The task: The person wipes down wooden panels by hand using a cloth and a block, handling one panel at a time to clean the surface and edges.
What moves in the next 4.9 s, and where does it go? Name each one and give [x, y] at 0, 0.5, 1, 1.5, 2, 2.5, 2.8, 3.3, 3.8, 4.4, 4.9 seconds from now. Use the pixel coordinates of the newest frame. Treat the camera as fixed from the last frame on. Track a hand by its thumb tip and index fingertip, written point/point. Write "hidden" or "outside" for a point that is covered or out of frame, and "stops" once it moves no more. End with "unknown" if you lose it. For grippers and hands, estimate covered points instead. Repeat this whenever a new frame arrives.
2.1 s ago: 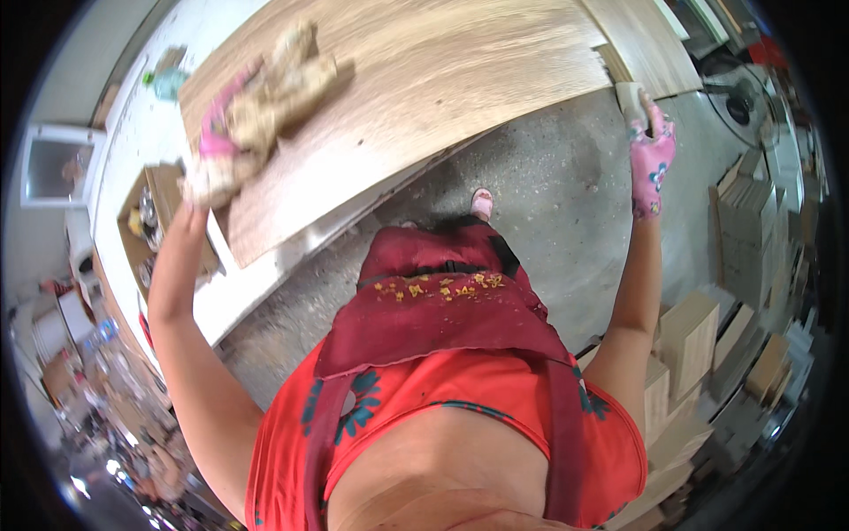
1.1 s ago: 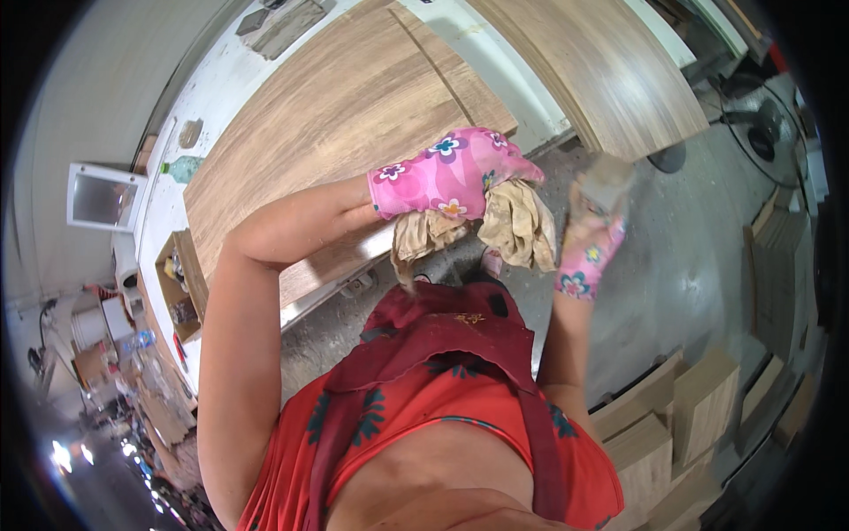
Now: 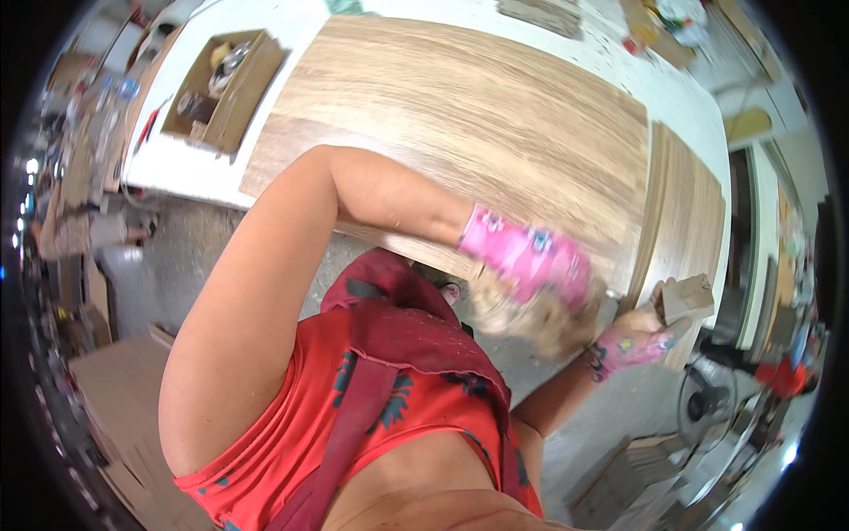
crumpled beige cloth: [533, 319] [374, 264] [248, 143] [353, 14] [530, 65] [376, 39] [309, 73] [298, 52] [556, 16] [689, 244] [692, 245]
grey sanding block: [686, 299] [637, 162] [646, 166] [635, 170] [641, 173] [644, 169] [637, 177] [583, 321] [625, 392] [599, 431] [651, 404]
wood-grain panel: [464, 139] [421, 154] [418, 144] [454, 135] [476, 142] [460, 135] [499, 157] [494, 208] [665, 291] [671, 314] [682, 287]
left hand: [543, 300]/[580, 305] [366, 264]/[380, 222] [253, 180]/[247, 157] [320, 42]/[321, 26] [511, 81]/[527, 58] [376, 60]/[393, 29] [282, 97]/[281, 67] [279, 70]/[279, 49] [523, 19]/[524, 4] [678, 246]/[693, 239] [678, 236]/[698, 234]
right hand: [677, 308]/[687, 297] [637, 171]/[643, 155] [645, 178]/[654, 167] [634, 186]/[653, 167] [641, 186]/[659, 177] [642, 184]/[658, 175] [628, 195]/[648, 193] [576, 335]/[597, 326] [618, 403]/[624, 399] [591, 423]/[592, 430] [654, 404]/[654, 401]

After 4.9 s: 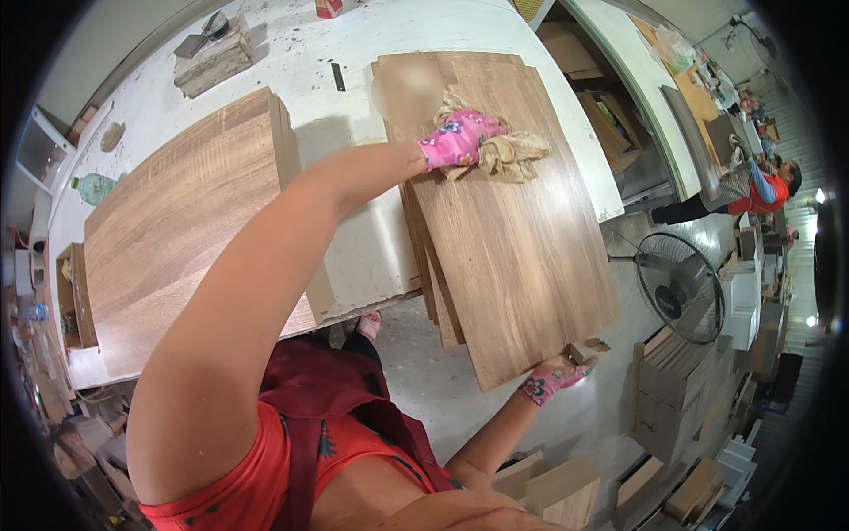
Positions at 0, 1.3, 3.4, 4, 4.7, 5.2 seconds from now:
crumpled beige cloth: [504, 149] [248, 30] [162, 352] [160, 356] [175, 344] [183, 342]
grey sanding block: [585, 350] [568, 299] [89, 211] [84, 239] [251, 95] [280, 84]
wood-grain panel: [504, 212] [494, 174] [69, 281] stops
left hand: [478, 154]/[504, 131] [257, 60]/[259, 32] [171, 369]/[154, 335] [170, 371]/[148, 338] [179, 372]/[161, 331] [179, 367]/[164, 326]
right hand: [586, 352]/[590, 343] [569, 306]/[569, 297] [87, 215]/[87, 200] [84, 253]/[89, 241] [245, 95]/[259, 86] [281, 90]/[293, 70]

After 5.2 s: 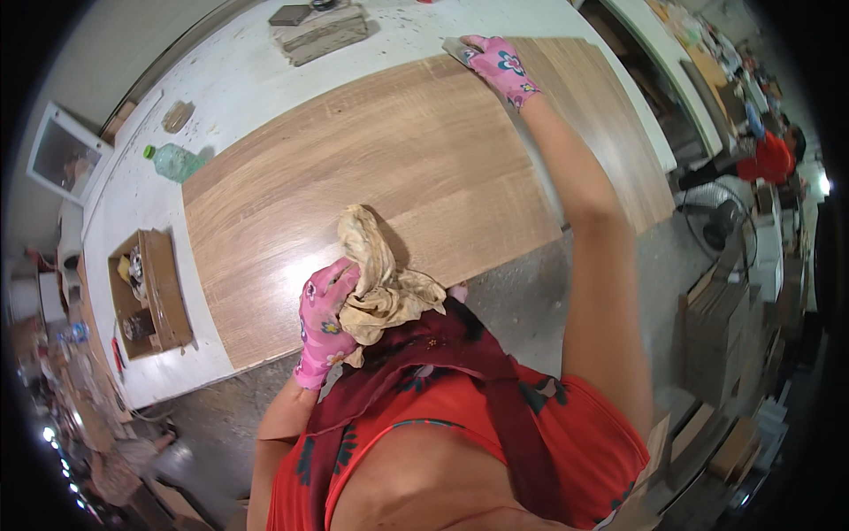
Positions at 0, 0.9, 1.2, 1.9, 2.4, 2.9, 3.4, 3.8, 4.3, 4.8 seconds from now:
crumpled beige cloth: [381, 285] [250, 179] [245, 182] [289, 205] [310, 210] [395, 326] [549, 241] [556, 241] [444, 34] [302, 93]
grey sanding block: [458, 50] [555, 238] [480, 286] [357, 324] [239, 376] [574, 196] [598, 240] [405, 252] [396, 231] [421, 207]
wood-grain panel: [365, 192] [365, 192] [365, 192] [378, 211] [382, 204] [371, 180] [366, 177] [359, 186] [365, 201] [366, 195]
left hand: [364, 319]/[358, 269] [249, 210]/[229, 181] [242, 213]/[218, 183] [277, 220]/[265, 175] [297, 241]/[292, 190] [359, 332]/[409, 290] [528, 232]/[573, 215] [535, 216]/[565, 205] [456, 49]/[463, 42] [256, 134]/[254, 121]
right hand: [466, 55]/[465, 41] [543, 263]/[565, 237] [485, 310]/[493, 287] [374, 346]/[360, 335] [263, 386]/[253, 371] [572, 217]/[594, 196] [603, 254]/[600, 235] [423, 271]/[408, 235] [421, 240]/[405, 207] [426, 207]/[419, 186]

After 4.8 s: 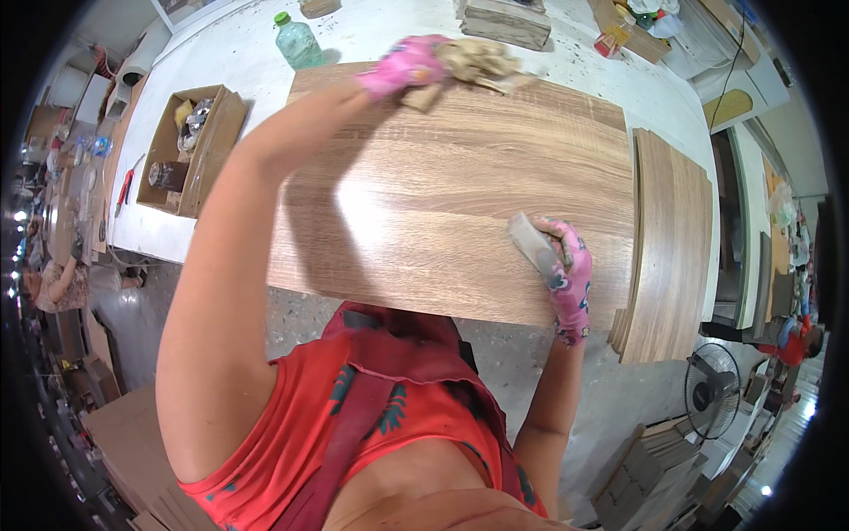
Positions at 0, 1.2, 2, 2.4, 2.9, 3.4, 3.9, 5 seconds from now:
crumpled beige cloth: [471, 64] [296, 294] [322, 265] [327, 280] [324, 241] [414, 309] [498, 326] [255, 124]
grey sanding block: [532, 243] [573, 221] [627, 205] [656, 205] [649, 205] [645, 208] [641, 203] [576, 333]
wood-grain panel: [458, 186] [440, 186] [459, 198] [462, 189] [470, 193] [480, 186] [484, 184] [428, 222]
left hand: [406, 70]/[410, 56] [291, 324]/[282, 293] [294, 281]/[303, 247] [293, 283]/[308, 249] [296, 269]/[306, 233] [392, 304]/[436, 278] [473, 321]/[515, 301] [238, 142]/[245, 131]
right hand: [539, 248]/[539, 223] [589, 226]/[585, 209] [625, 213]/[632, 199] [654, 215]/[665, 205] [653, 215]/[660, 207] [645, 219]/[659, 213] [645, 218]/[658, 210] [572, 345]/[596, 335]

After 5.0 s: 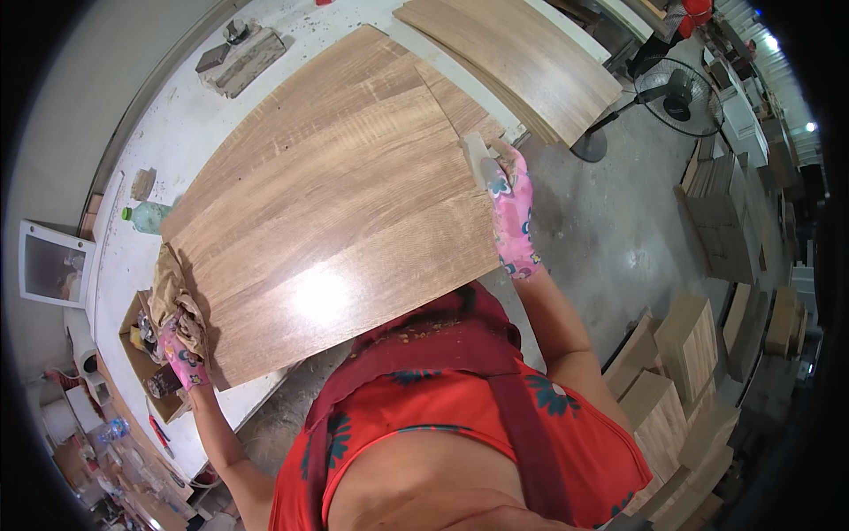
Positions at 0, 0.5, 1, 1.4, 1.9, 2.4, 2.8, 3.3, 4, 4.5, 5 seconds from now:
crumpled beige cloth: [175, 299] [109, 335] [134, 341] [173, 387] [369, 262] [367, 258] [364, 250] [360, 264] [413, 255] [430, 246] [427, 246]
grey sanding block: [479, 159] outside outside [543, 88] [237, 260] [239, 372] [159, 236] [160, 245] [196, 175] [377, 24] [377, 42]
wood-grain panel: [325, 226] [217, 103] [317, 186] [308, 194] [296, 207] [273, 198] [282, 223] [282, 237] [302, 189] [310, 174] [315, 166]
left hand: [177, 319]/[175, 310] [117, 337]/[111, 328] [156, 353]/[155, 332] [189, 385]/[180, 381] [353, 278]/[345, 243] [364, 274]/[346, 238] [361, 274]/[345, 245] [349, 279]/[338, 245] [389, 255]/[414, 215] [396, 259]/[434, 213] [395, 257]/[430, 214]
right hand: [487, 169]/[495, 143] outside [559, 13]/outside [539, 88]/[549, 71] [251, 263]/[225, 240] [249, 363]/[234, 367] [162, 237]/[160, 232] [166, 254]/[165, 244] [206, 173]/[213, 165] [383, 26]/[381, 22] [391, 46]/[378, 35]

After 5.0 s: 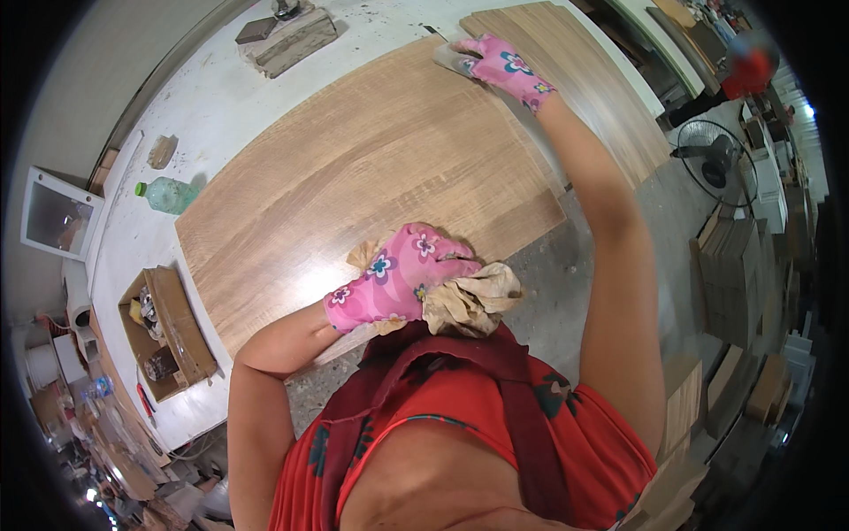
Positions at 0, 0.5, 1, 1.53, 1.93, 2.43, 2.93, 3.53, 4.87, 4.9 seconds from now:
crumpled beige cloth: [470, 300] [470, 300] [415, 190] [352, 142] [360, 160] [287, 218] [263, 224] [388, 332] [507, 82] [493, 66]
grey sanding block: [452, 57] [579, 241] [565, 190] [570, 195] [400, 330] [333, 351] [383, 318] [532, 127] [410, 230] [410, 230]
wood-grain panel: [365, 186] [375, 189] [383, 184] [383, 199] [374, 218] [348, 242] [361, 227] [378, 187] [385, 175] [384, 174]
left hand: [434, 303]/[480, 269] [451, 309]/[483, 269] [389, 203]/[389, 174] [328, 156]/[313, 119] [335, 168]/[326, 130] [267, 222]/[246, 191] [242, 241]/[223, 207] [372, 329]/[408, 280] [487, 80]/[494, 53] [475, 70]/[481, 45]
right hand: [467, 65]/[454, 48] [586, 254]/[578, 225] [562, 215]/[580, 185] [561, 221]/[570, 194] [441, 342]/[424, 319] [354, 361]/[336, 355] [399, 330]/[390, 297] [538, 143]/[547, 123] [437, 243]/[409, 210] [437, 244]/[409, 210]

